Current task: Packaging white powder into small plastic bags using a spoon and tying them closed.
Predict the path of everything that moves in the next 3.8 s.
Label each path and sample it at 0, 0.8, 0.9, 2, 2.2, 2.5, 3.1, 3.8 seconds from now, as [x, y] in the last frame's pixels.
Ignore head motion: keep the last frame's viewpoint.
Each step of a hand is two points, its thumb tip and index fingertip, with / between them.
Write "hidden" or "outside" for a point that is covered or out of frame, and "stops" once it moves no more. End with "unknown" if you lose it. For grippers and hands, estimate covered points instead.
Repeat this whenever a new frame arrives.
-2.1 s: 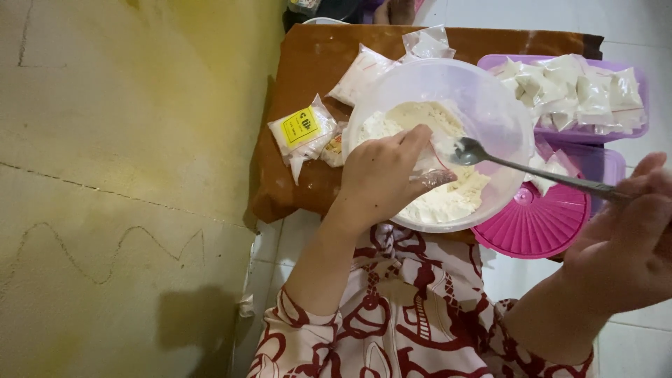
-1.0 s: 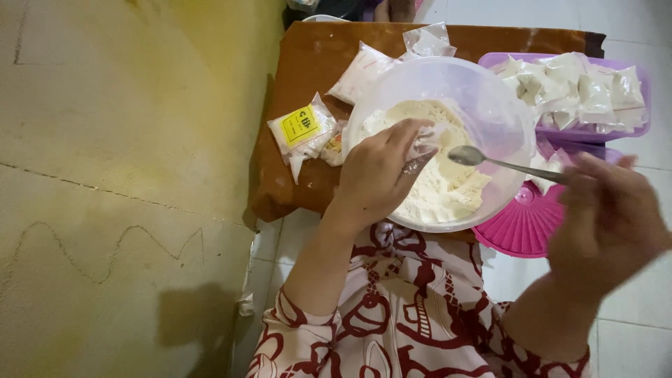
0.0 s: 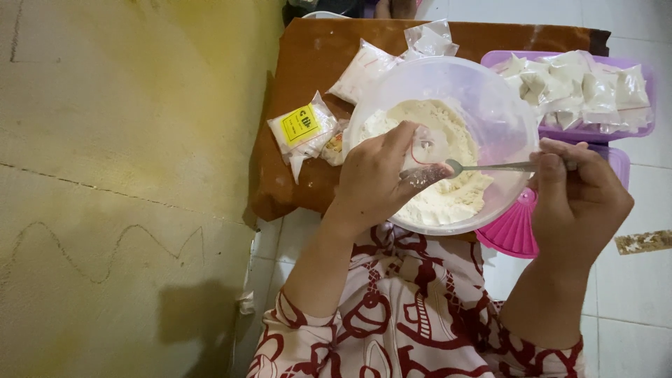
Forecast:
long metal spoon: [504, 167] [564, 167] [572, 167] [534, 191] [584, 177] [513, 159] [490, 156] [503, 161]
small clear zip bag with red seal: [426, 150] [432, 163] [432, 163] [432, 152] [430, 143] [416, 130] [421, 145] [424, 146]
left hand: [451, 174]/[418, 140] [453, 181]/[423, 139] [455, 180]/[423, 141] [447, 166]/[424, 126] [426, 159]/[426, 120] [428, 148]/[412, 109] [444, 172]/[414, 133] [447, 169]/[417, 133]

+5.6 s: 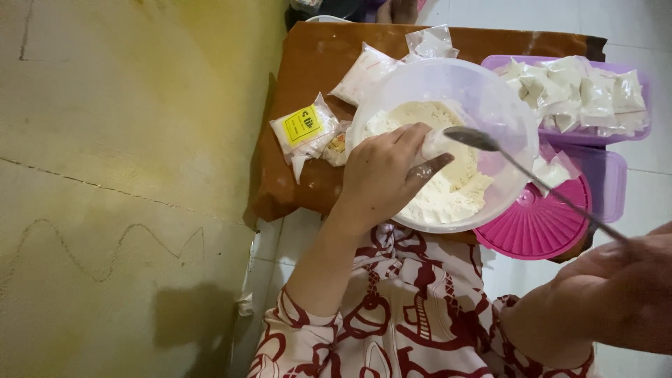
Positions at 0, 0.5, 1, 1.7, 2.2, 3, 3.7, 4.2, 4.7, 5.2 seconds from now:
long metal spoon: [542, 185] [500, 160] [492, 159] [523, 163] [547, 160] [504, 183] [529, 160] [501, 155] [494, 165] [505, 167]
small clear zip bag with red seal: [433, 146] [429, 145] [430, 149] [432, 149] [436, 154] [434, 161] [429, 152] [435, 158] stops
left hand: [449, 159]/[426, 132] [440, 156]/[428, 123] [452, 169]/[422, 129] [452, 168]/[423, 128] [453, 173]/[424, 130] [454, 170]/[423, 144] [442, 162]/[430, 133] [452, 178]/[426, 133] stops
right hand: [670, 251]/[633, 257] [539, 152]/[540, 150] [522, 152]/[522, 145] [581, 149]/[581, 142] [640, 155]/[637, 151] [588, 211]/[581, 221] [608, 169]/[608, 163] [534, 152]/[534, 141] [523, 151]/[525, 146] [554, 150]/[554, 141]

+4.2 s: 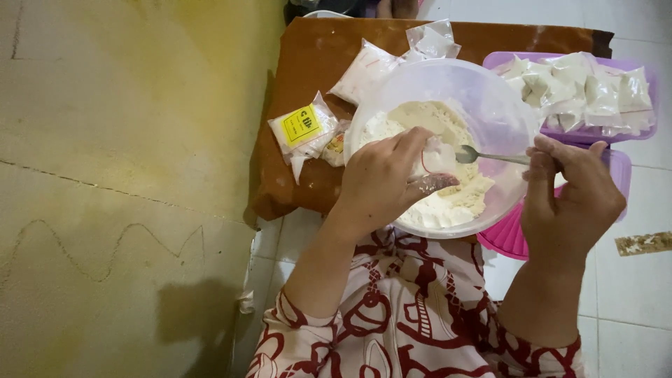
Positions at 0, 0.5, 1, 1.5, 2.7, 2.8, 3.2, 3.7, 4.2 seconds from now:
long metal spoon: [504, 158] [497, 168] [508, 169] [555, 159] [568, 170] [569, 171] [506, 160] [490, 159] [495, 164]
left hand: [454, 181]/[428, 134] [455, 183]/[428, 134] [454, 182]/[427, 135] [454, 183]/[424, 140] [443, 163]/[430, 135] [436, 163]/[431, 134] [453, 174]/[420, 130] stops
right hand: [538, 154]/[538, 144] [527, 154]/[528, 148] [559, 152]/[559, 143] [664, 156]/[667, 153] unknown

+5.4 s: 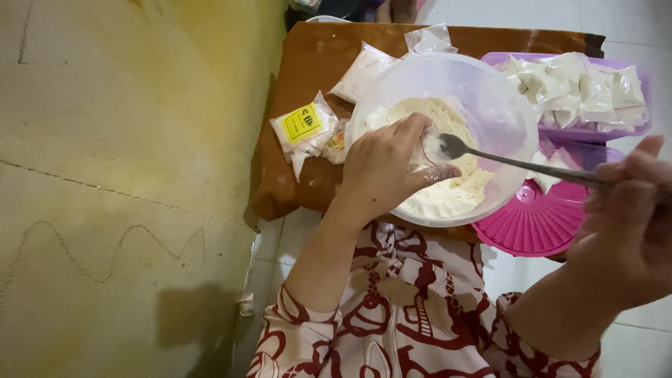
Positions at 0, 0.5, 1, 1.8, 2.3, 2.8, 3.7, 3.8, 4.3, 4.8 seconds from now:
long metal spoon: [525, 166] [493, 175] [518, 148] [483, 180] stops
small clear zip bag with red seal: [429, 150] [431, 142] [434, 124] [455, 116] [459, 112] [449, 124] [453, 119] [453, 123] [452, 128] [455, 130]
left hand: [457, 172]/[423, 131] [460, 153]/[433, 116] [464, 139]/[438, 102] [478, 114]/[456, 62] [461, 138]/[454, 71] [442, 97]/[440, 101] [441, 96]/[436, 104] [441, 93]/[437, 102] [443, 97]/[442, 104] [449, 105]/[448, 112]
right hand: [640, 169]/[630, 168] [568, 204]/[569, 222] [558, 124]/[557, 127] [482, 120]/[493, 104] [484, 101]/[486, 103] [475, 99]/[475, 104] [484, 96]/[483, 100] [486, 95]/[483, 98] [478, 112]/[494, 92] [471, 115]/[493, 89]

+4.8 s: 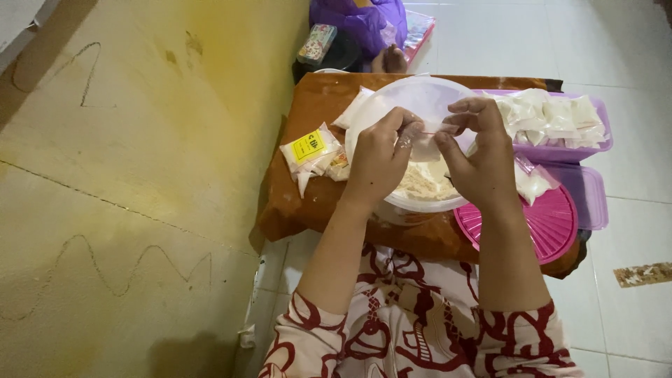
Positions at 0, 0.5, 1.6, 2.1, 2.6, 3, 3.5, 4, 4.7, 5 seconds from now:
left hand: [419, 124]/[419, 130] [425, 135]/[422, 119] [417, 131]/[391, 126] [415, 131]/[387, 127] [414, 130]/[388, 128] [429, 144]/[411, 126] [426, 144]/[409, 132] [420, 136]/[397, 130] [415, 134]/[392, 132] [419, 139]/[401, 136]
right hand: [439, 133]/[453, 110] [444, 131]/[460, 121] [446, 130]/[457, 125] [457, 125]/[482, 123] [456, 125]/[488, 127] [437, 135]/[464, 135] [441, 136]/[461, 136] [455, 128]/[477, 137] [460, 125]/[474, 129] [443, 137]/[450, 130]

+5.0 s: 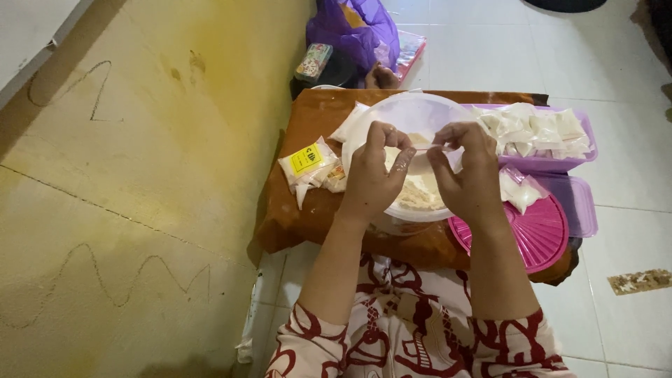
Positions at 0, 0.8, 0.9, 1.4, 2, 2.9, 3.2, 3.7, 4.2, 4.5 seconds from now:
small clear zip bag with red seal: [420, 159] [421, 158] [422, 157] [424, 155] [424, 154] [554, 215] [512, 211] [507, 208] stops
left hand: [411, 151]/[394, 148] [408, 151]/[394, 152] [407, 150]/[392, 151] [406, 148]/[390, 151] [406, 147]/[389, 151] [409, 158]/[401, 145] [407, 159]/[399, 148] [408, 160]/[400, 147] [342, 155]/[331, 161] [291, 194]/[281, 190]
right hand: [434, 148]/[440, 142] [435, 147]/[445, 146] [438, 145]/[449, 144] [446, 139]/[458, 140] [450, 138]/[460, 139] [579, 207]/[575, 202] [535, 213]/[533, 210] [532, 167]/[553, 154] [415, 164]/[419, 155] [417, 163]/[420, 152]

